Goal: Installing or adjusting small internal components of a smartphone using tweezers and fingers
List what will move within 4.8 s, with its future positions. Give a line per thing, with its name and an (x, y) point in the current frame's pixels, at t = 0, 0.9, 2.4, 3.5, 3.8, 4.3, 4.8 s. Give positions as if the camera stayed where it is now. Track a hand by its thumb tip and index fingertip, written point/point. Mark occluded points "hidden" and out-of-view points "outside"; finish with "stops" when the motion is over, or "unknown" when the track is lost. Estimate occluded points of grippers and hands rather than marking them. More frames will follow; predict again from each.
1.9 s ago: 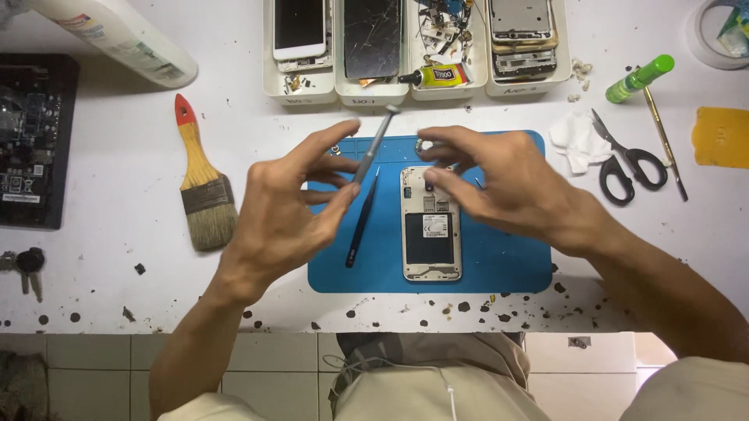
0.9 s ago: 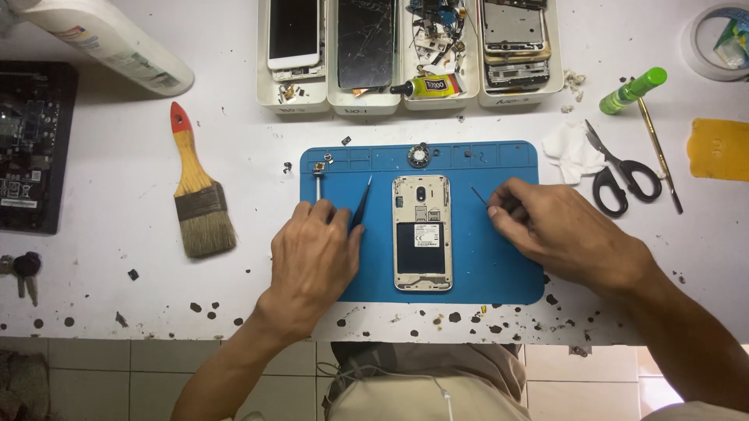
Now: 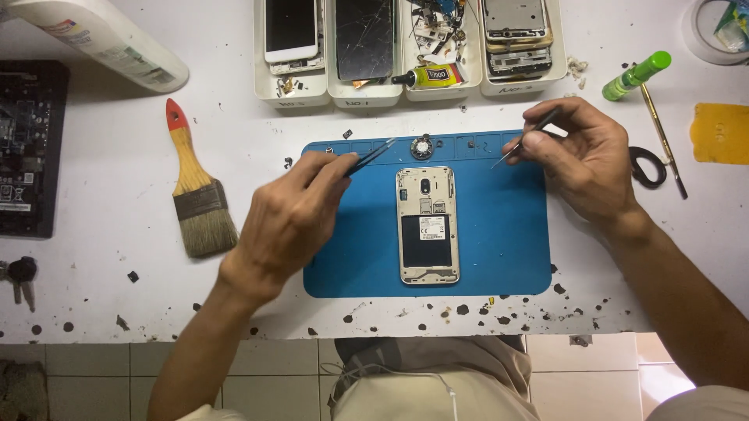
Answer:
black tweezers: (360, 163) (346, 148) (346, 144) (345, 138) (346, 139) (350, 140) (363, 139)
thin black screwdriver: (527, 134) (414, 148) (403, 158) hidden hidden hidden hidden
left hand: (344, 176)/(351, 153) (354, 175)/(362, 172) stops
right hand: (526, 139)/(524, 120) (422, 149)/(414, 149) (405, 165)/(396, 163) (403, 171)/(387, 163) (405, 171)/(389, 163) (406, 174)/(395, 164) (404, 164)/(390, 160)

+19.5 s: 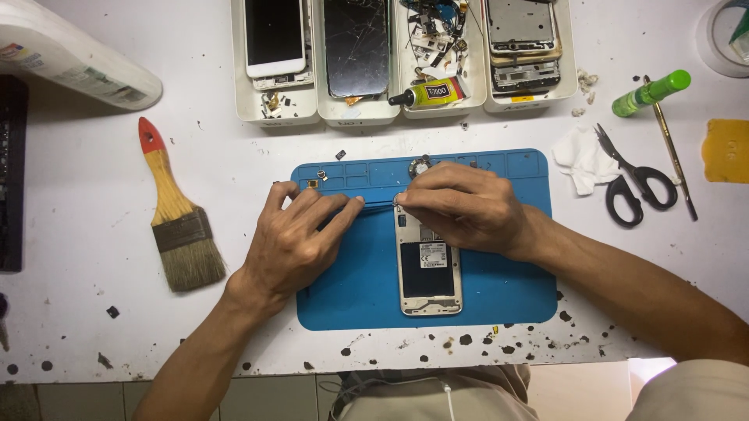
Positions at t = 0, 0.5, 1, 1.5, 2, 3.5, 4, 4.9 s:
right hand: (410, 204)/(398, 203) (407, 205)/(396, 204) (411, 198)/(401, 194) (414, 201)/(402, 198) (412, 200)/(400, 196) (409, 202)/(400, 194) (413, 196)/(397, 183) (410, 195)/(391, 187)

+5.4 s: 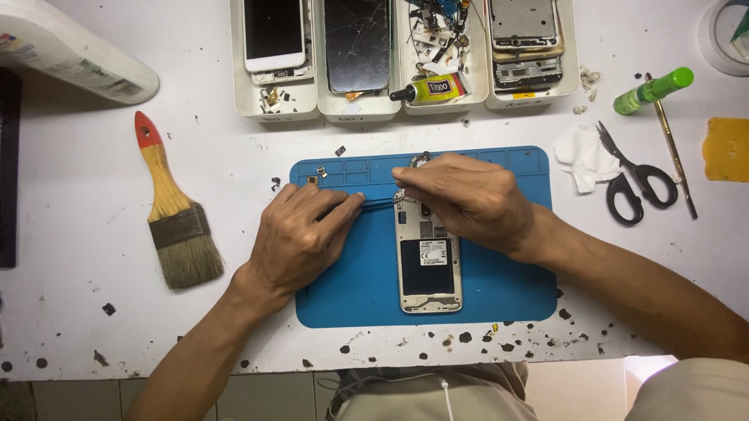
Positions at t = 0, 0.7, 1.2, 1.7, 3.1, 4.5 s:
right hand: (410, 187)/(392, 176) (410, 192)/(387, 179) (410, 189)/(390, 176) (412, 192)/(387, 180) (414, 186)/(406, 163) (411, 193)/(397, 179)

